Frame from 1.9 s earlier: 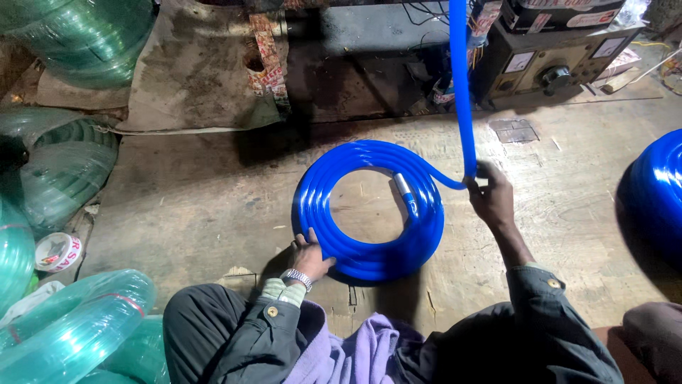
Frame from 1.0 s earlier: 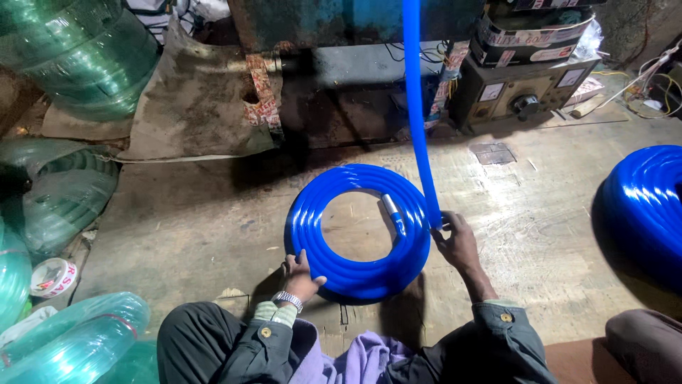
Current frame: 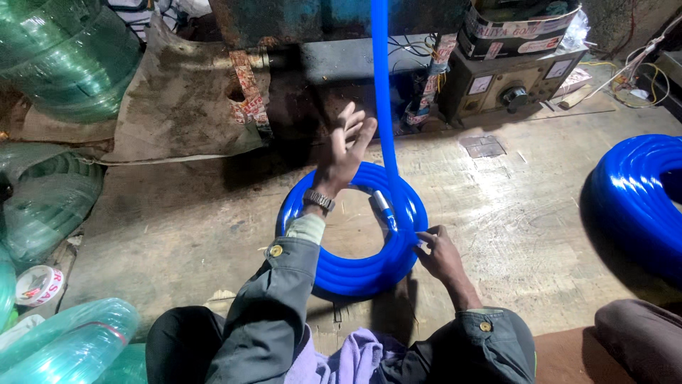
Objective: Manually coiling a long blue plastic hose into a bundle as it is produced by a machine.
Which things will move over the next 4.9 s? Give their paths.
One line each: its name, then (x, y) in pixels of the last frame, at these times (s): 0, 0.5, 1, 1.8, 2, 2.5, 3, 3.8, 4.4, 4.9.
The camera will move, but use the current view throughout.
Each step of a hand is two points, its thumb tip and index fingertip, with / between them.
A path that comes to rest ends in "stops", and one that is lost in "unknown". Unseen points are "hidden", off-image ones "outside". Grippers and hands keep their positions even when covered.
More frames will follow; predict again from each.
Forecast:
long blue plastic hose with metal end fitting: (368, 177) (366, 179) (358, 176) (359, 175) (359, 175) (364, 174) (363, 174) (359, 173) (355, 172) (353, 172)
left hand: (375, 121)/(352, 106) (387, 164)/(387, 155) (372, 208)/(391, 200) (371, 229)/(369, 250) (373, 233)/(371, 252) (371, 237)/(371, 258) (366, 243)/(367, 258) (345, 252)/(337, 273) (316, 216)/(301, 203) (284, 226)/(293, 225)
right hand: (412, 249)/(413, 236) (426, 242)/(417, 229) (410, 234)/(435, 233) (439, 222)/(447, 215) (431, 237)/(441, 230) (423, 243)/(437, 230) (419, 248)/(432, 232) (413, 252)/(428, 233) (409, 257)/(424, 237) (413, 266)/(421, 263)

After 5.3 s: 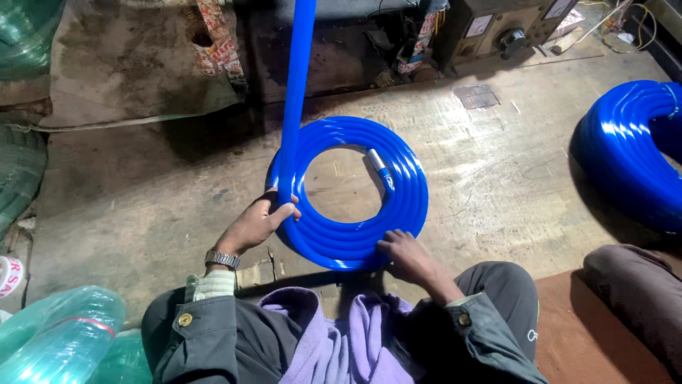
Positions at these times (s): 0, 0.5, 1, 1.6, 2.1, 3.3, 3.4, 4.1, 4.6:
long blue plastic hose with metal end fitting: (346, 131) (339, 131) (337, 133) (339, 133) (332, 133) stops
left hand: (296, 204)/(298, 201) (295, 210)/(280, 200) (278, 204)/(272, 200) (277, 191)/(270, 187) (269, 182)/(261, 177) (268, 186)/(258, 173) (268, 187)/(258, 174) (268, 186)/(258, 168) (271, 187)/(272, 172)
right hand: (384, 267)/(379, 251) (386, 266)/(377, 250) (370, 271)/(367, 256) (358, 270)/(349, 261) (336, 271)/(331, 266) (337, 270)/(319, 260) (337, 272)/(319, 261) (333, 271)/(319, 259) (334, 262)/(319, 246)

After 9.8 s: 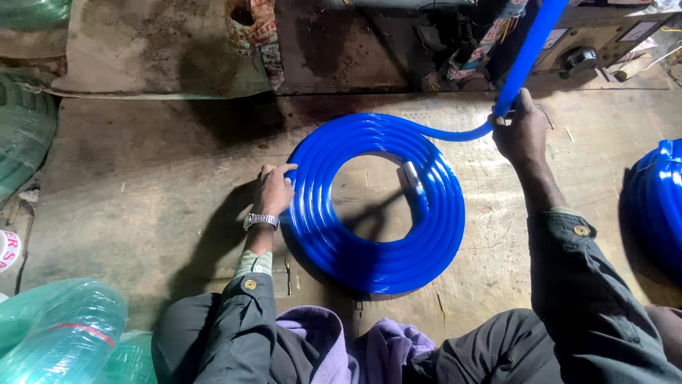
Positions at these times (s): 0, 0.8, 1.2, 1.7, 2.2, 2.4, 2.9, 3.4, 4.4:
left hand: (287, 182)/(296, 165) (294, 185)/(299, 168) (290, 187)/(296, 169) (294, 196)/(295, 174) (298, 218)/(295, 191) (303, 230)/(294, 198) (311, 243)/(294, 206) (325, 257)/(294, 215) (369, 183)/(359, 164)
right hand: (495, 115)/(504, 103) (486, 148)/(503, 139) (477, 164)/(497, 156) (476, 176)/(496, 169) (472, 195)/(493, 189) (472, 198)/(491, 190) (468, 202)/(482, 192) (465, 206)/(474, 197) (464, 238)/(461, 218)

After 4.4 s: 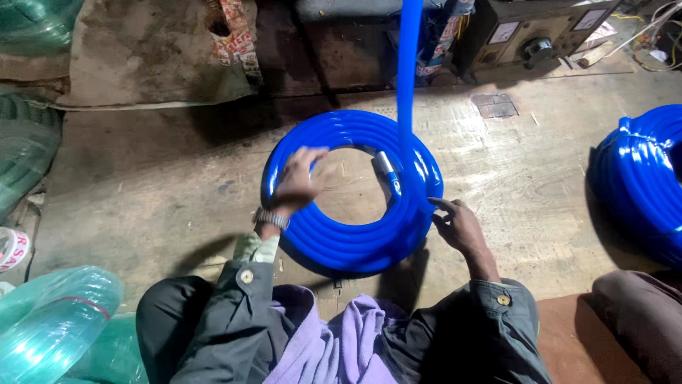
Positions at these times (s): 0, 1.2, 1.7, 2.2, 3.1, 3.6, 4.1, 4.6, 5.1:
long blue plastic hose with metal end fitting: (352, 128) (365, 130) (361, 131) (362, 132) (356, 129) (349, 127) (348, 128) (355, 128) (354, 128)
left hand: (334, 167)/(326, 152) (391, 198)/(408, 193) (391, 228)/(394, 225) (381, 223)/(384, 224) (343, 168)/(332, 178) (296, 179)/(306, 179) (302, 184)/(307, 186) (301, 185)/(300, 186) (291, 172)/(287, 176)
right hand: (431, 218)/(428, 200) (445, 194)/(452, 194) (463, 196)/(462, 192) (443, 202)/(450, 196) (424, 216)/(448, 202) (422, 222)/(442, 209) (408, 265)/(400, 245) (408, 261)/(403, 250) (409, 266)/(407, 244)

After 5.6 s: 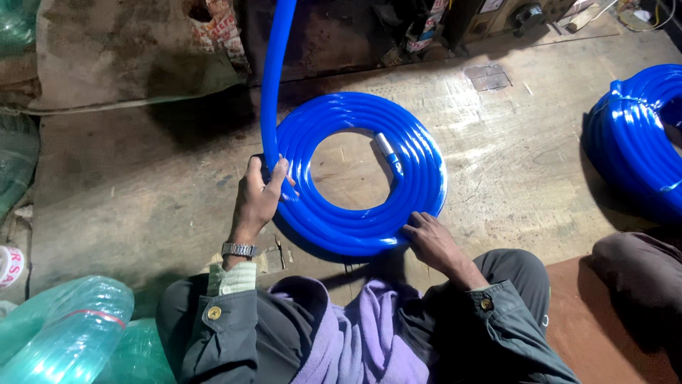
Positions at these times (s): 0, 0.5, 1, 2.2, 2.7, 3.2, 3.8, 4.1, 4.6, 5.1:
long blue plastic hose with metal end fitting: (353, 111) (351, 112) (352, 112) (350, 111) (347, 112) (343, 113) (341, 115) stops
left hand: (286, 158)/(280, 168) (289, 173)/(282, 186) (289, 181)/(279, 187) (277, 170)/(266, 169) (276, 168)/(262, 163) (274, 168)/(262, 164) (276, 174)/(271, 150) stops
right hand: (411, 245)/(407, 235) (408, 244)/(404, 237) (399, 254)/(386, 243) (372, 267)/(359, 252) (352, 264)/(332, 245) (349, 264)/(331, 247) (346, 263)/(329, 245) (342, 263)/(330, 249) (347, 264)/(329, 249) (344, 260)/(326, 244)

